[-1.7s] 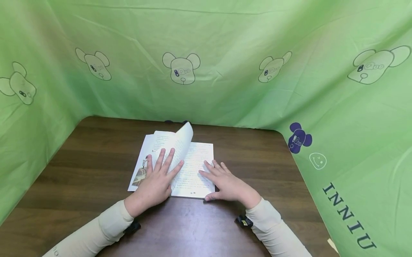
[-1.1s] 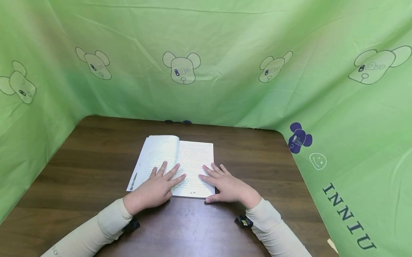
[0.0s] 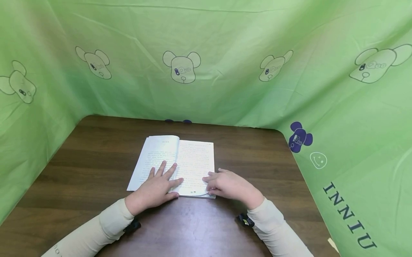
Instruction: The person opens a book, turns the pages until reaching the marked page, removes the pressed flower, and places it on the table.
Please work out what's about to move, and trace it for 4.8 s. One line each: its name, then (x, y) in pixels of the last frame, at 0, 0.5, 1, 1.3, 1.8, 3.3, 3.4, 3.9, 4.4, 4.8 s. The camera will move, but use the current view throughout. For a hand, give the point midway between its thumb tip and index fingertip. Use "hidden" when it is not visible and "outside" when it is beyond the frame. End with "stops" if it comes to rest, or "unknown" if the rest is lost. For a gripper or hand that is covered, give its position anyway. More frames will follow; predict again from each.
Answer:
left hand: (192, 187) (191, 187) (190, 175) (188, 169) (189, 173) (191, 188) (191, 188) (193, 189) (192, 186) (189, 172)
right hand: (220, 193) (218, 180) (223, 165) (221, 167) (216, 179) (218, 192) (220, 193) (220, 182) (220, 168) (225, 161)

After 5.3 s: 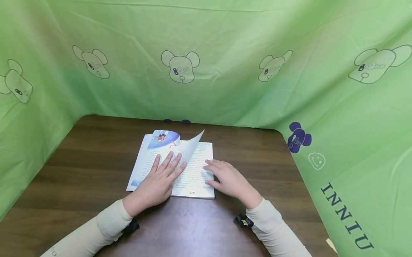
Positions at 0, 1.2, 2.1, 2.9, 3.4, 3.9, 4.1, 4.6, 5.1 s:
left hand: (189, 172) (186, 183) (188, 186) (188, 170) (185, 168) (188, 178) (188, 180) stops
right hand: (216, 175) (213, 188) (218, 186) (221, 165) (215, 176) (213, 185) unknown

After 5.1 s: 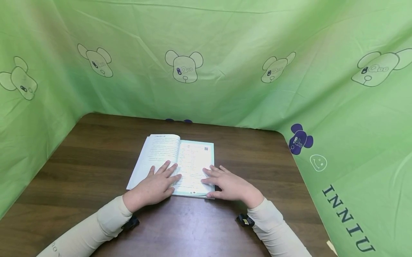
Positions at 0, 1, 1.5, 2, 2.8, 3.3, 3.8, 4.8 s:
left hand: (189, 182) (191, 188) (189, 184) (181, 165) (188, 177) (185, 182) (188, 183) (191, 187)
right hand: (216, 189) (220, 183) (221, 171) (222, 165) (216, 185) (216, 189) (216, 189) (219, 180)

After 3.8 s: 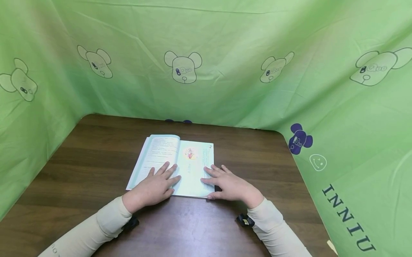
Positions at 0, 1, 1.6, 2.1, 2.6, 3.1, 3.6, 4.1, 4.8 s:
left hand: (187, 183) (191, 187) (189, 177) (183, 166) (185, 171) (187, 178) (184, 179) (183, 179) (188, 180)
right hand: (216, 189) (218, 180) (218, 167) (216, 176) (216, 182) (214, 187) (215, 189) unknown

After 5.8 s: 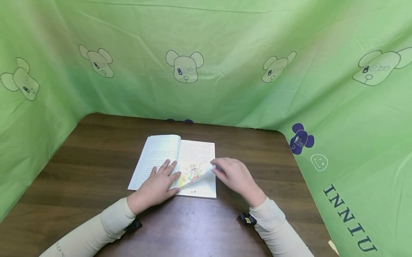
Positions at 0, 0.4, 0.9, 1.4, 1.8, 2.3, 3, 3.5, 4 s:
left hand: (191, 181) (188, 168) (189, 168) (189, 176) (190, 179) (190, 179) (189, 183) stops
right hand: (222, 167) (227, 160) (220, 176) (216, 187) unknown

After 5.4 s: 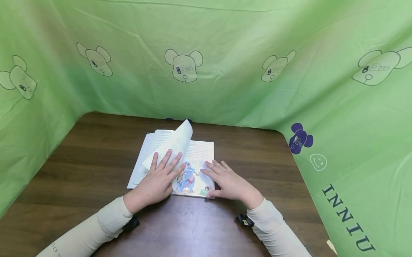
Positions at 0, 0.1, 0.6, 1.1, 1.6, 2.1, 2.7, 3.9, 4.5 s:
left hand: (188, 173) (189, 175) (187, 180) (188, 183) (190, 185) (191, 186) (189, 183) (186, 172) (188, 180)
right hand: (215, 183) (215, 184) (215, 188) (214, 188) (219, 191) (219, 183) (222, 168) (215, 188) (215, 188)

